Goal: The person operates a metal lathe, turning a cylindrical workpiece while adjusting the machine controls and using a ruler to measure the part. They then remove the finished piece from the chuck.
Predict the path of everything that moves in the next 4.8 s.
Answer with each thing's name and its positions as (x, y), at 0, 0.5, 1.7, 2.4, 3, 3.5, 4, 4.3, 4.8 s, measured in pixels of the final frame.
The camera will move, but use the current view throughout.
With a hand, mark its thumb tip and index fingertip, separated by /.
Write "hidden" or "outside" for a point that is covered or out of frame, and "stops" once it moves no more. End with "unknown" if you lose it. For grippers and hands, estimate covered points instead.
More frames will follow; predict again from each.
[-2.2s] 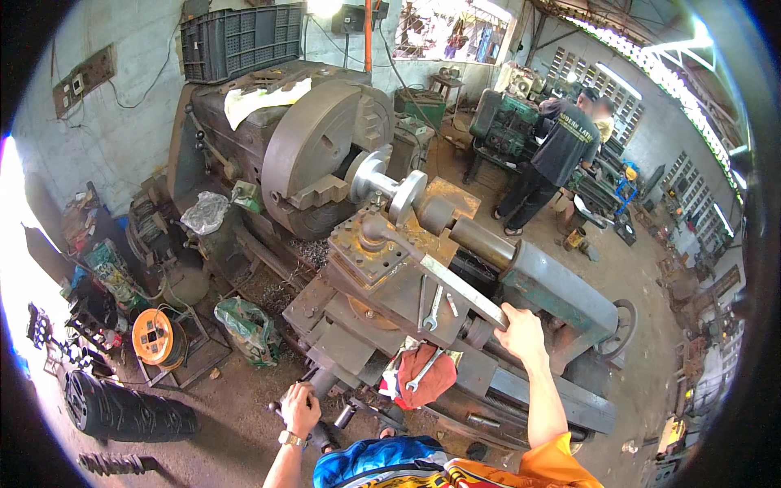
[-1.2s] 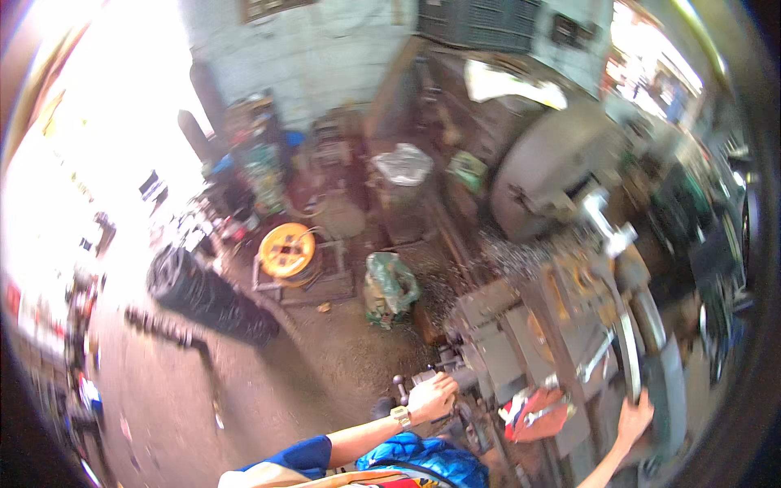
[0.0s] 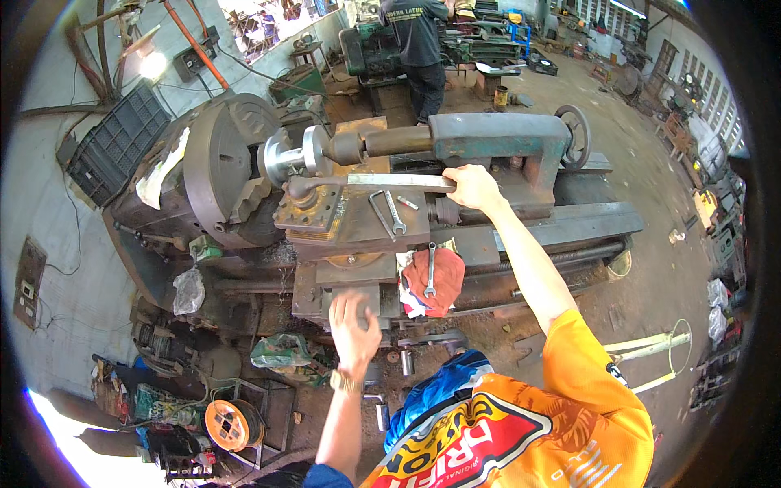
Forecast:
square metal extension tube: (403, 181) (397, 187) (417, 196) (422, 193) (418, 193) (419, 193) (409, 193) (419, 195) (424, 189)
left hand: (367, 313)/(365, 299) (411, 200)/(410, 179) (411, 204)/(403, 195) (414, 196)/(410, 192) (414, 200)/(409, 194) (414, 198)/(411, 194) (413, 200)/(409, 195) (413, 197)/(408, 191) (419, 193)/(415, 190)
right hand: (451, 192)/(447, 179) (446, 199)/(446, 188) (534, 207)/(518, 201) (519, 170)/(505, 166) (506, 178)/(492, 178) (507, 172)/(498, 171) (487, 169)/(485, 169) (501, 177)/(496, 180) (516, 181)/(507, 177)

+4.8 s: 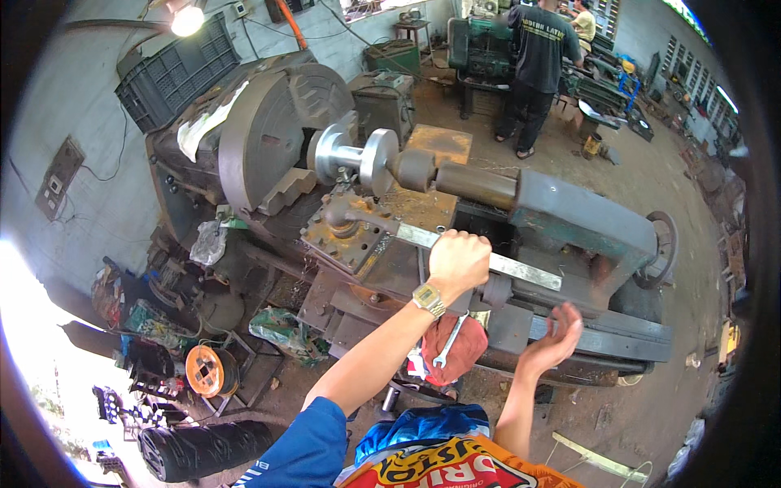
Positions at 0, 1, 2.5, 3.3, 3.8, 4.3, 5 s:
square metal extension tube: (482, 257) (478, 251) (480, 227) (471, 213) (481, 226) (536, 294) (544, 276)
left hand: (475, 259)/(473, 254) (473, 251)/(469, 244) (474, 233)/(468, 230) (474, 226)/(471, 223) (481, 239)/(477, 234) (457, 218)/(453, 205) (434, 197)/(424, 202)
right hand: (582, 297)/(576, 284) (593, 260)/(584, 246) (572, 233)/(564, 226) (529, 200)/(529, 199) (529, 255)/(535, 237) (561, 332)/(569, 329) (572, 299)/(577, 285)

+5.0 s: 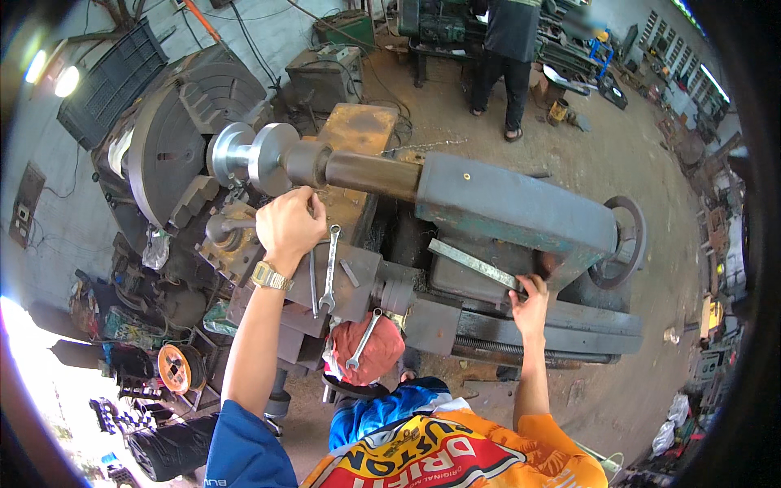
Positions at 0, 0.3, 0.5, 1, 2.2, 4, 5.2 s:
tool post clamping lever: (244, 223) (241, 222) (244, 217) (252, 216) (240, 191) stops
left hand: (316, 198)/(308, 204) (319, 198)/(311, 204) (320, 200)/(311, 206) (328, 191)/(322, 165) (199, 348)/(195, 341) (248, 408)/(246, 421) (290, 439)/(277, 440)
right hand: (512, 293)/(518, 278) (510, 232)/(509, 224) (500, 149)/(512, 157) (506, 152)/(516, 162) (511, 153)/(523, 158) (504, 160)/(512, 169) (510, 155)/(516, 161)

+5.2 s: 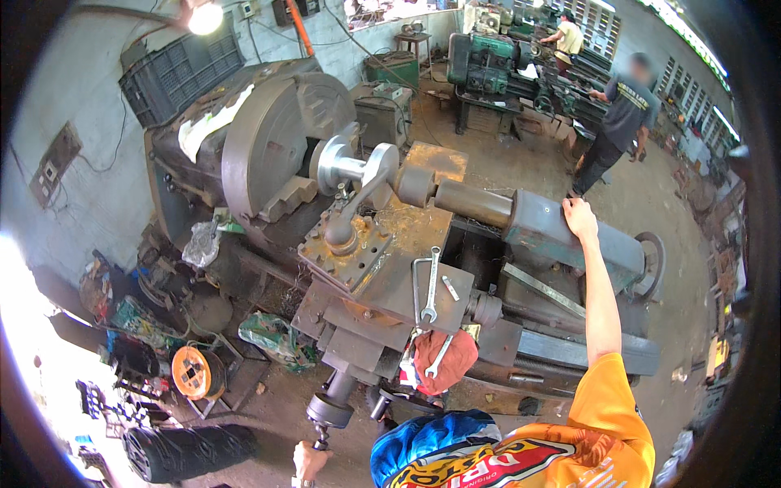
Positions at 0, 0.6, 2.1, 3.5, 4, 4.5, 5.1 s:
left hand: (332, 454)/(316, 455) (335, 437)/(330, 438) (337, 450)/(329, 449) (324, 269)/(310, 235) (319, 275)/(313, 238) (340, 279)/(323, 240) (376, 268)/(341, 252)
right hand: (566, 199)/(568, 205) (564, 186)/(568, 188) (571, 203)/(572, 203) (560, 203)/(561, 205) (563, 204)/(565, 206) (564, 199)/(567, 200) (568, 196)/(572, 199)

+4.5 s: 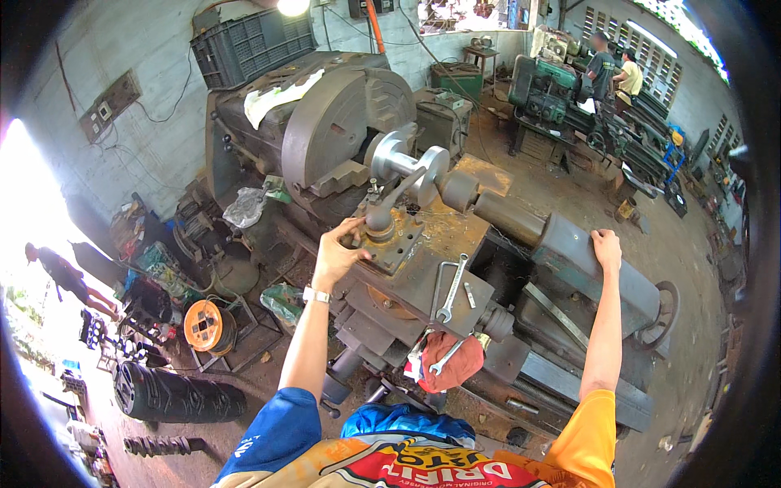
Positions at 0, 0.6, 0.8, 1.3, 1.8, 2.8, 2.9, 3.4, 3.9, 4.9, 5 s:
left hand: (374, 259)/(365, 221) (409, 256)/(381, 234) (415, 265)/(391, 237) (373, 259)/(362, 211) (380, 276)/(363, 211) (391, 265)/(358, 206) (397, 264)/(360, 206) (392, 265)/(362, 206) (387, 266)/(364, 206) (375, 272)/(341, 220) (374, 270)/(341, 221)

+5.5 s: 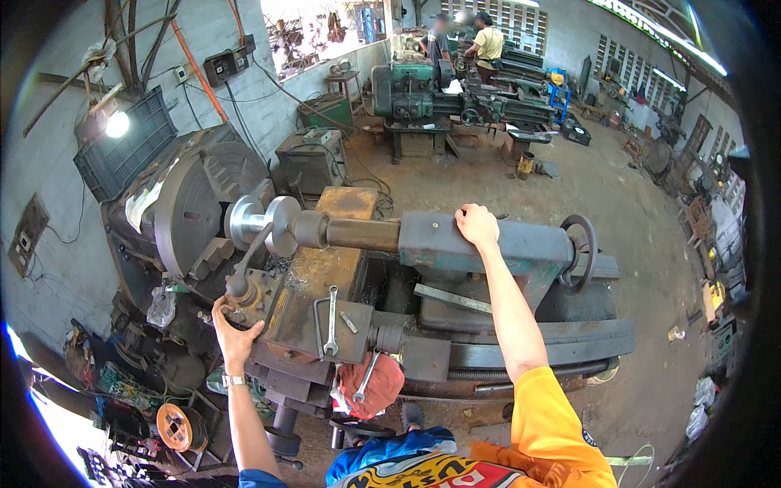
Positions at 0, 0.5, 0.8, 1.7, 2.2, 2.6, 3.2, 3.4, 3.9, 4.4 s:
tool post clamping lever: (250, 251) (256, 245) (254, 256) (268, 259) (268, 254) (272, 256) (272, 268) (277, 263) (287, 263) (292, 268)
left hand: (262, 327)/(223, 300) (260, 261)/(239, 243) (298, 237)/(274, 233) (318, 248)/(314, 247) (322, 249)/(318, 246) (328, 263)/(325, 259) (332, 278)/(329, 276) (338, 273)/(333, 275) (344, 272)/(342, 276) (343, 275)/(343, 277)
right hand: (460, 212)/(463, 215) (464, 209)/(468, 209) (463, 209)/(468, 208) (462, 207)/(467, 206) (465, 212)/(473, 202) (469, 211)/(477, 202) (473, 214)/(479, 204) (475, 212)/(481, 203) (481, 211)/(485, 201) (485, 213)/(489, 203)

